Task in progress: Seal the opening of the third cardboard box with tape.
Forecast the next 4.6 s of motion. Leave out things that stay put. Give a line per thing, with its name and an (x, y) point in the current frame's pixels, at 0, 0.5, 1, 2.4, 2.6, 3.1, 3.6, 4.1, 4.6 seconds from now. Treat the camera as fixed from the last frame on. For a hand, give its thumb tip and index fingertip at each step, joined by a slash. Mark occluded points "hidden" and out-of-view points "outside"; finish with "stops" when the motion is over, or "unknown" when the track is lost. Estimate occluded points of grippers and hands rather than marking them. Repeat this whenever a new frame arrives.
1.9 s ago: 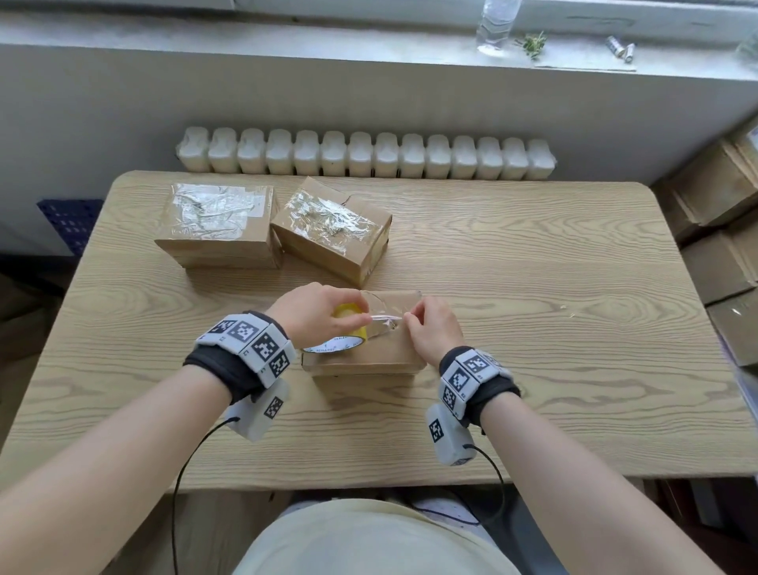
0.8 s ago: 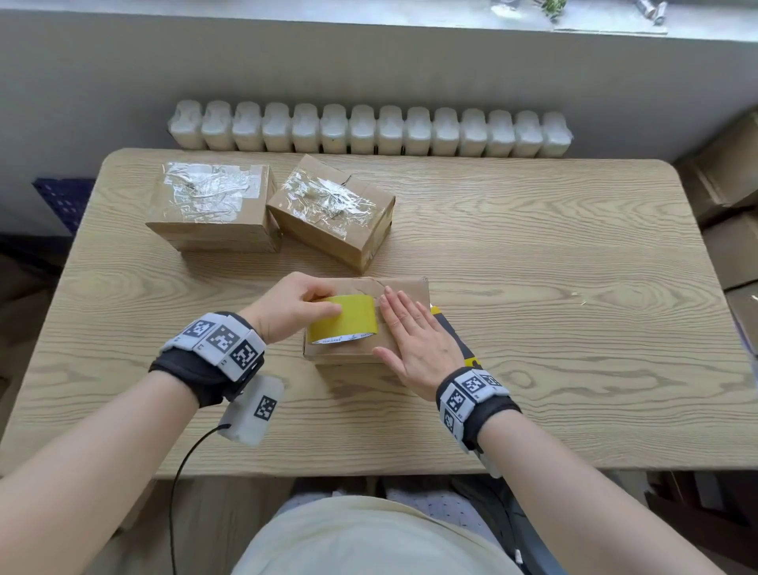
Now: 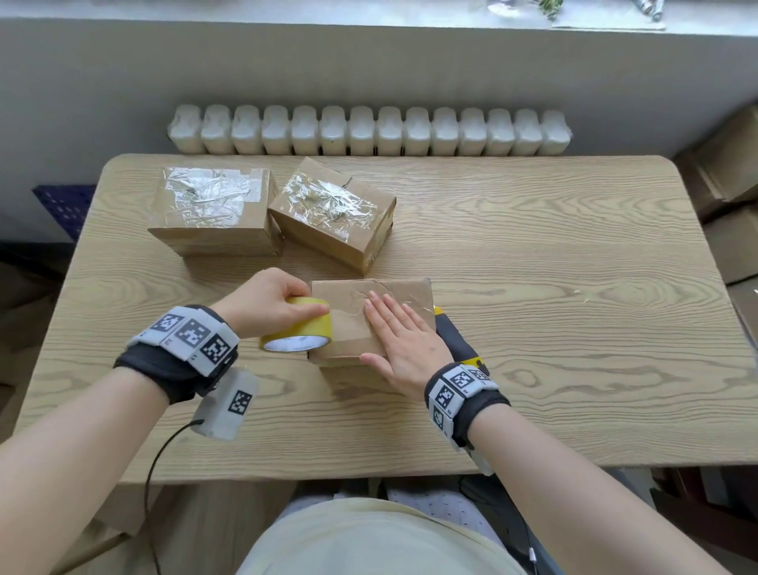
yellow tape roll: (296, 328) (289, 337) (290, 339) (292, 341) (293, 342) (290, 344) (292, 344) (292, 344) (270, 341)
black and yellow utility knife: (459, 344) (459, 344) (451, 335) (363, 382) (365, 383) (449, 348) (456, 342) (458, 347) (463, 355)
left hand: (331, 306)/(298, 321) (320, 310)/(325, 311) (333, 313)/(330, 317) (329, 313)/(325, 327) (329, 313)/(326, 326) (324, 312)/(320, 327) (326, 309)/(329, 320) (326, 311)/(330, 319) (312, 315)/(316, 318)
right hand: (364, 352)/(369, 301) (362, 334)/(353, 303) (438, 336)/(458, 317) (356, 357)/(356, 365) (359, 356)/(360, 369) (442, 325)/(444, 321) (454, 348)/(464, 335) (402, 319)/(408, 273) (350, 332)/(351, 310)

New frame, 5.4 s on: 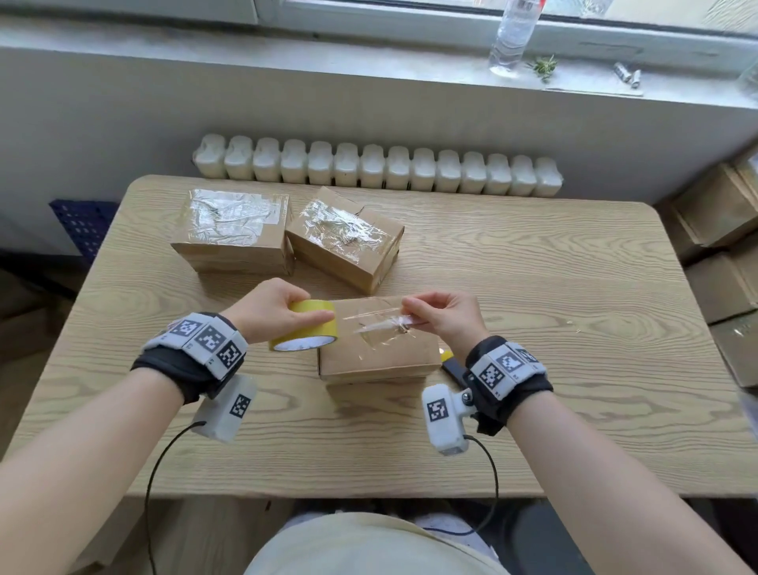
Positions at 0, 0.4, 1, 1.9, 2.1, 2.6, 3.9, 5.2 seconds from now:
yellow tape roll: (303, 327) (313, 321) (325, 314) (331, 312) (332, 311) (333, 315) (309, 326) (309, 327)
black and yellow utility knife: (459, 372) (459, 372) (459, 372) (459, 372) (459, 372) (459, 372) (458, 362) (374, 354)
left hand: (335, 317)/(300, 330) (353, 296)/(324, 295) (349, 288)/(320, 302) (345, 290)/(318, 308) (349, 290)/(326, 306) (355, 293)/(332, 310) (345, 291)/(345, 302) (337, 300)/(335, 315)
right hand: (402, 301)/(405, 303) (400, 295)/(403, 302) (403, 296)/(411, 295) (368, 337)/(378, 294) (357, 346)/(364, 298) (352, 353)/(353, 305) (442, 374)/(462, 352) (361, 332)/(359, 341)

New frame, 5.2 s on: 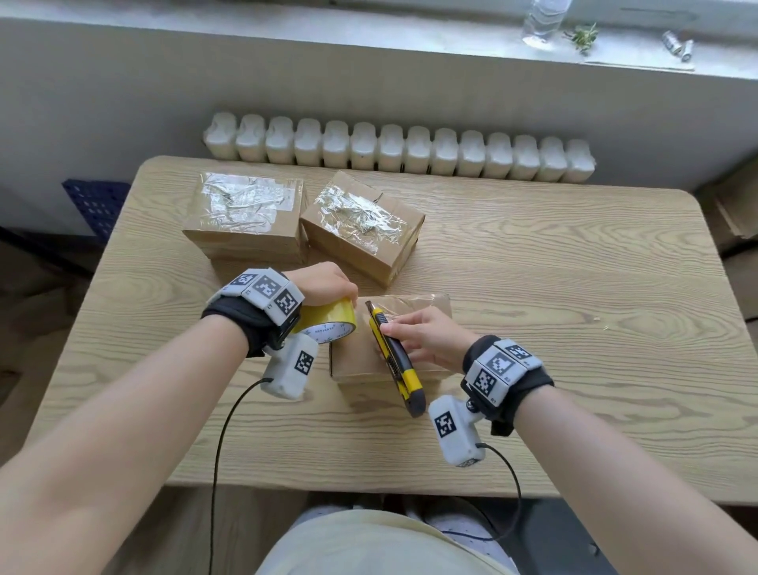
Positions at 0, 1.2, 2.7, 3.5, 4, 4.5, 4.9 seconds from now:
brown cardboard box: (390, 338) (390, 338) (405, 321) stops
yellow tape roll: (324, 321) (307, 334) (320, 347) (299, 318) (310, 307) stops
black and yellow utility knife: (396, 358) (486, 349) hidden (499, 392) stops
left hand: (354, 294)/(352, 310) (336, 298)/(344, 311) (339, 307)/(356, 317) (325, 302)/(292, 313) (347, 295)/(314, 303) stops
right hand: (379, 329)/(377, 337) (467, 322)/(474, 315) (391, 336)/(381, 302) (423, 301)/(422, 307) (426, 297)/(427, 305) (427, 304)/(452, 273) (395, 337)/(416, 291)

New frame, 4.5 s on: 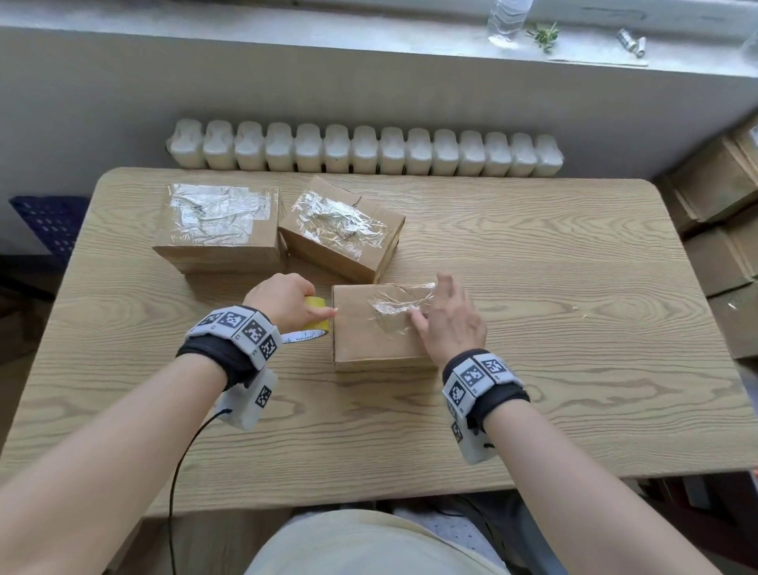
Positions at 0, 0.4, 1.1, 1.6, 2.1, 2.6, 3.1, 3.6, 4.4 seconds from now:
brown cardboard box: (391, 326) (391, 326) (382, 328) (350, 319) (390, 317) (400, 314) (402, 316) (382, 332) (370, 346)
yellow tape roll: (301, 321) (301, 323) (291, 330) (306, 271) (370, 279) (315, 293) (329, 306) (320, 303) (405, 332)
left hand: (336, 306)/(300, 315) (334, 306)/(297, 315) (304, 306)/(291, 324) (317, 239)/(307, 255) (397, 255)/(347, 269) (362, 282)/(319, 289) (375, 292)/(337, 302) (364, 275)/(319, 288) (431, 316)/(405, 324)
right hand: (414, 307)/(436, 274) (385, 343)/(402, 294) (325, 375)/(314, 282) (322, 344)/(341, 244) (408, 352)/(413, 257) (423, 353)/(419, 258) (408, 363)/(407, 243) (358, 357)/(350, 254) (403, 400)/(422, 301)

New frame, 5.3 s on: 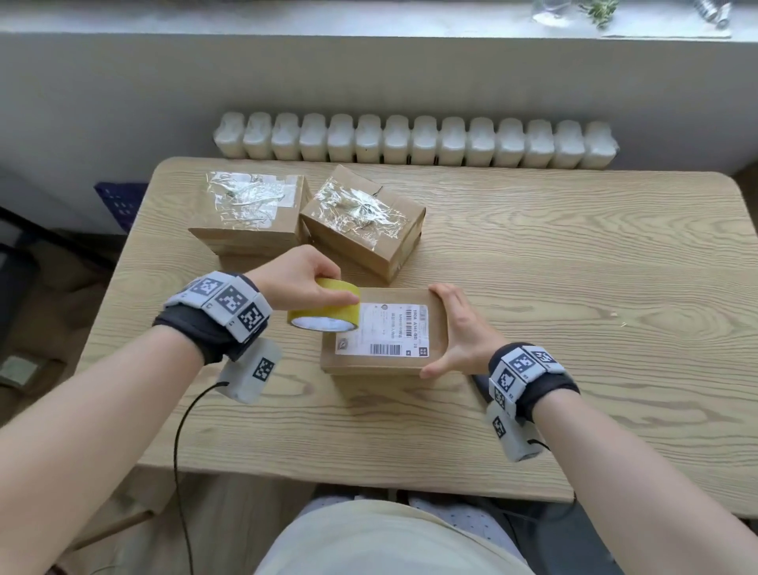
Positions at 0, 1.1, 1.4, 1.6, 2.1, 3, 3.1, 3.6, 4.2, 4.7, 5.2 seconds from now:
brown cardboard box: (385, 331) (393, 328) (398, 330) (398, 330) (395, 331) (348, 303) (357, 301) (410, 303) (418, 297) (416, 302) (417, 311)
yellow tape roll: (324, 307) (295, 319) (305, 328) (310, 331) (311, 333) (299, 260) (325, 261) (402, 262) (341, 271) (348, 276) (348, 284)
left hand: (357, 298)/(319, 298) (328, 315)/(300, 319) (339, 322)/(312, 327) (343, 320)/(313, 329) (343, 325)/(318, 333) (320, 242)/(319, 249) (351, 242)/(351, 247) (425, 243)/(390, 251) (375, 256)/(353, 268) (385, 262)/(354, 273) (379, 269)/(354, 276)
right hand: (418, 376)/(429, 287) (428, 373)/(440, 280) (363, 370)/(385, 292) (333, 364)/(342, 309) (382, 350)/(413, 283) (343, 325)/(364, 223) (358, 330)/(386, 230) (420, 341)/(431, 241) (434, 337)/(439, 241) (367, 351)/(389, 251) (384, 364)/(407, 247)

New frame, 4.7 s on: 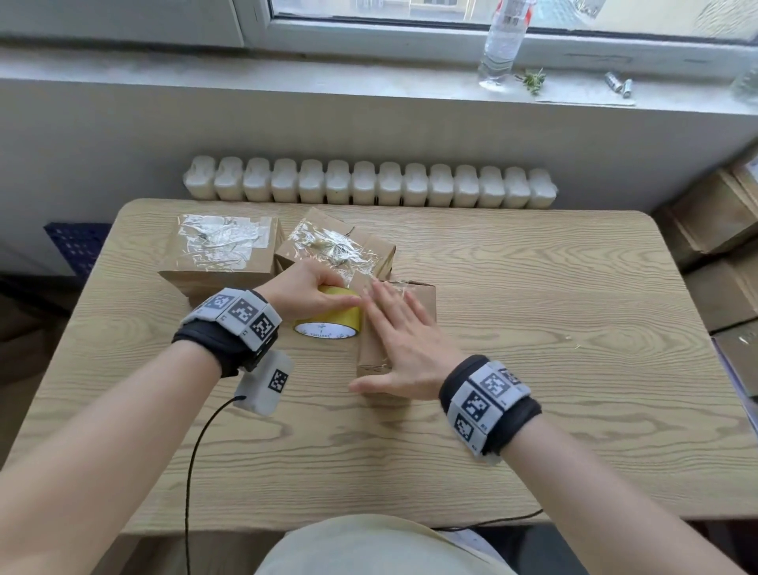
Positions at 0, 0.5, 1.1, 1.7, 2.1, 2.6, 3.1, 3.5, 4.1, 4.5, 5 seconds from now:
brown cardboard box: (394, 337) (396, 345) (346, 343) (363, 368) stops
yellow tape roll: (328, 314) (328, 322) (298, 298) (396, 350) (400, 355) (308, 345) (309, 346) (312, 347) (308, 349) stops
black and yellow utility knife: (464, 421) (464, 421) (464, 421) (464, 421) (464, 421) (464, 421) (464, 421) (453, 395) (414, 376) (365, 412) (365, 435)
left hand: (363, 300)/(333, 311) (358, 306)/(333, 314) (318, 273)/(308, 285) (428, 340)/(403, 342) (421, 348)/(403, 350) (350, 339)/(315, 342) (356, 336)/(350, 331) (352, 326)/(348, 328) (351, 331)/(345, 328) (353, 327)/(348, 331) (346, 326)/(344, 331)
right hand: (349, 387)/(366, 289) (366, 399)/(383, 285) (333, 371)/(340, 268) (391, 426)/(414, 320) (386, 415)/(403, 332) (402, 414)/(407, 329) (430, 406)/(449, 346) (445, 408)/(464, 385) (407, 358)/(403, 342) (357, 382)/(354, 385) (354, 395)/(354, 414)

